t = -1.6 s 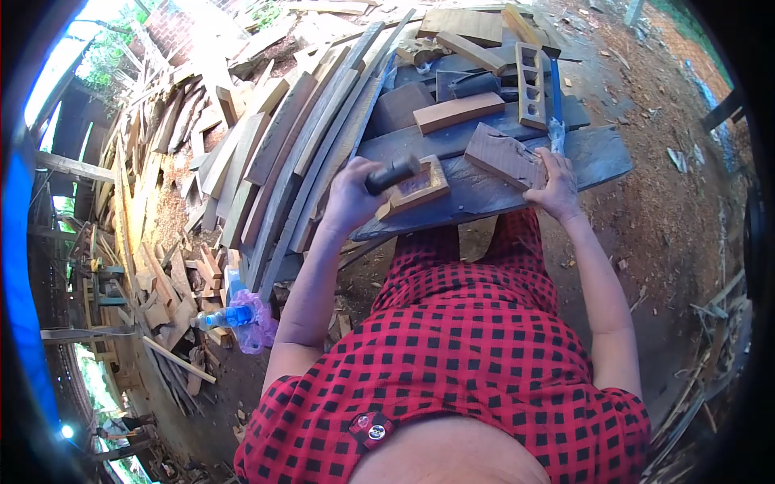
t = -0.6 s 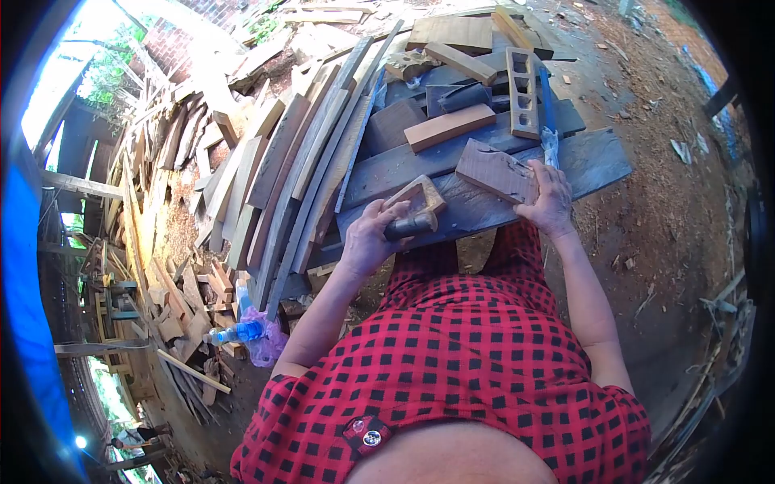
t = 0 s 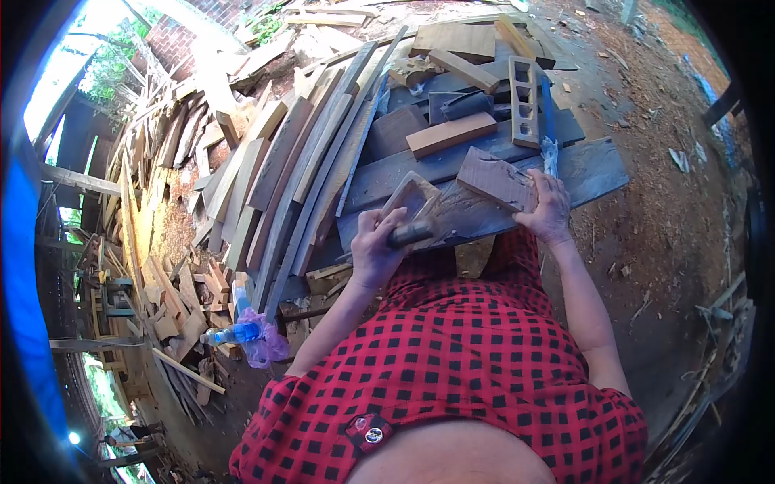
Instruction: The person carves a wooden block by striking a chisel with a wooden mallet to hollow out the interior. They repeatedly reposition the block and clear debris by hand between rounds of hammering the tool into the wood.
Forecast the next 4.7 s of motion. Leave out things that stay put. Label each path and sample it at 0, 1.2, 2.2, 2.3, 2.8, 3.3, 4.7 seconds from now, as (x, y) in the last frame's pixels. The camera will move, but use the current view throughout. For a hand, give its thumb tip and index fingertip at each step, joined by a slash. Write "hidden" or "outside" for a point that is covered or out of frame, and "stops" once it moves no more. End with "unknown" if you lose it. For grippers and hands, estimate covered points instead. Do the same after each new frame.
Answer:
chisel with dark handle: (404, 235) (498, 182) (486, 198) (486, 197) (495, 169) (492, 169) (458, 191)
hollowed wooden block: (409, 202) (348, 195) stops
flat wooden mallet block: (496, 180) hidden (490, 170) (487, 167) (513, 192) (542, 149) (565, 157)
left hand: (407, 243)/(402, 209) (485, 195)/(489, 164) (482, 217)/(479, 184) (482, 213)/(479, 181) (488, 186)/(483, 160) (484, 183)/(479, 164) (457, 198)/(452, 180)
right hand: (521, 214)/(532, 170) (516, 216)/(525, 183) (511, 213)/(526, 168) (511, 213)/(526, 168) (516, 212)/(529, 178) (549, 198)/(554, 146) (558, 212)/(549, 170)

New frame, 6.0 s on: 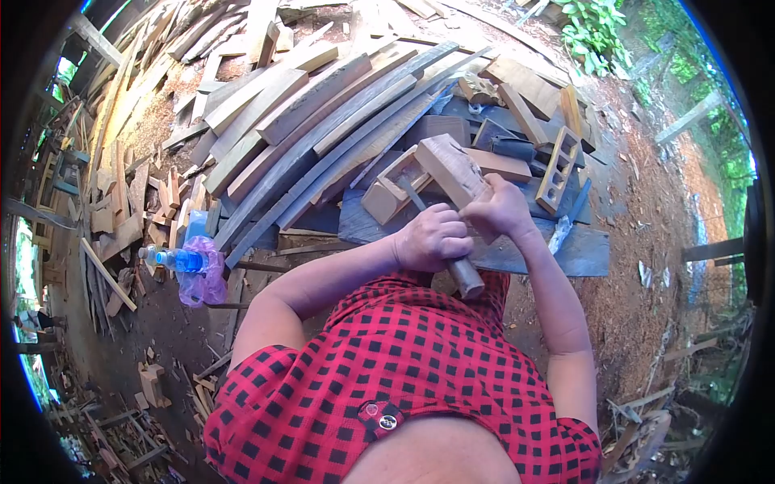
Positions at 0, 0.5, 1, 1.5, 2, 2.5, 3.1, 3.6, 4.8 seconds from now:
chisel with dark handle: (458, 266) (464, 237) (471, 215) (474, 217) (473, 218) (480, 247) (473, 211) (475, 197) (471, 187)
flat wooden mallet block: (457, 173) (524, 185) (520, 232) (531, 234) (600, 256) (552, 252) (541, 246) (528, 225) (515, 221)
left hand: (457, 261)/(465, 251) (470, 238)/(471, 223) (473, 225)/(476, 207) (473, 225)/(477, 206) (472, 227)/(475, 209) (476, 245)/(478, 229) (471, 221)/(475, 201) (473, 209)/(477, 189) (475, 200)/(473, 182)
right hand: (469, 211)/(486, 184) (527, 225)/(532, 191) (516, 287)/(538, 237) (523, 291)/(559, 245) (554, 304)/(579, 251) (529, 296)/(547, 253) (522, 296)/(544, 251) (508, 285)/(556, 238) (509, 269)/(545, 225)

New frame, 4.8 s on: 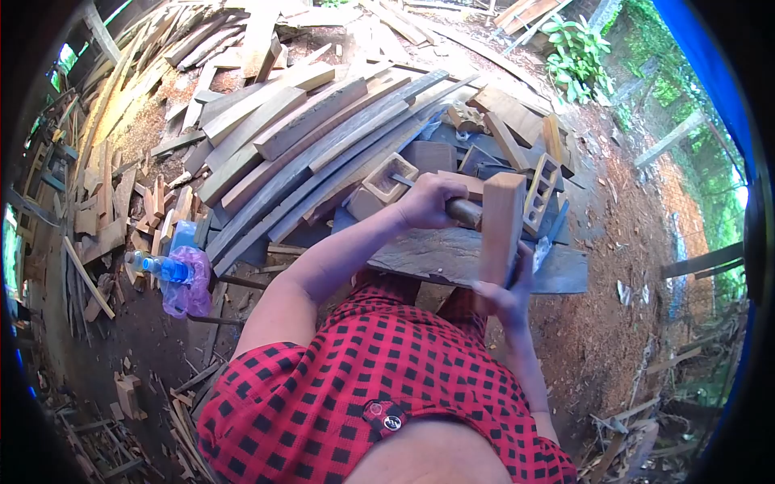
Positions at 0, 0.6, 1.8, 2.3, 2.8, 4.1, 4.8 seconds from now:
chisel with dark handle: (459, 208) (459, 202) (461, 219) (457, 211) (460, 208) (458, 212) (462, 241)
flat wooden mallet block: (500, 238) (597, 247) (515, 230) (495, 235) (522, 244) (498, 239) (534, 254)
left hand: (463, 220)/(461, 204) (458, 216)/(459, 198) (456, 233)/(461, 214) (465, 229)/(472, 205) (465, 231)/(469, 210) (459, 226)/(459, 209) (455, 247)/(457, 232)
right hand: (495, 281)/(528, 242) (542, 286)/(575, 243) (494, 283)/(542, 247) (484, 284)/(524, 241) (505, 292)/(539, 251) (482, 280)/(519, 244) (502, 302)/(544, 260)

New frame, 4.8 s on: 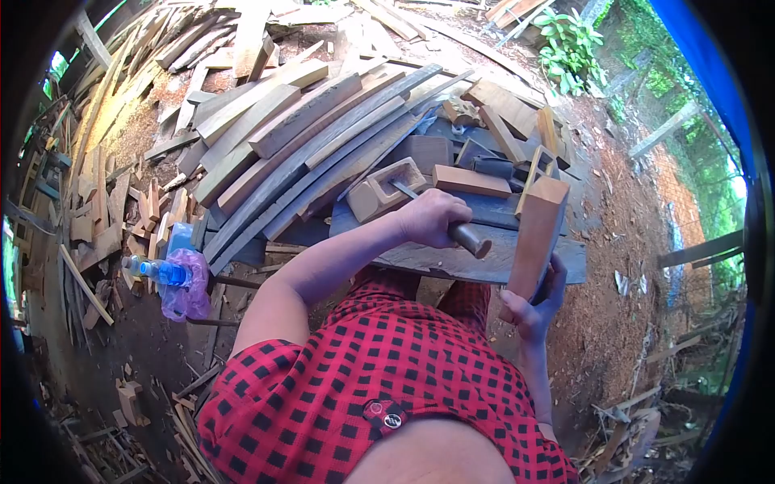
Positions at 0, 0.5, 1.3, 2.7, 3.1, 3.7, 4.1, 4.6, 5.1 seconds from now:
chisel with dark handle: (463, 234) (459, 232) (462, 208) (469, 243) (482, 249) (480, 238) (474, 250) (462, 256) (463, 256)
flat wooden mallet block: (535, 244) (533, 238) (534, 228) (509, 219) (497, 215) (500, 225) stops
left hand: (455, 240)/(457, 225) (452, 242)/(453, 225) (461, 226)/(461, 208) (461, 245)/(462, 231) (473, 254)/(480, 238) (478, 250)/(484, 227) (472, 257)/(486, 207) (395, 209)/(395, 175) (392, 207)/(392, 181)
right hand: (505, 293)/(545, 251) (507, 289)/(546, 245) (498, 283)/(548, 239) (497, 252)/(525, 224) (489, 250)/(518, 224) (488, 267)/(511, 221) (510, 253)/(511, 249) (496, 265)/(499, 264) (495, 267)/(500, 264)

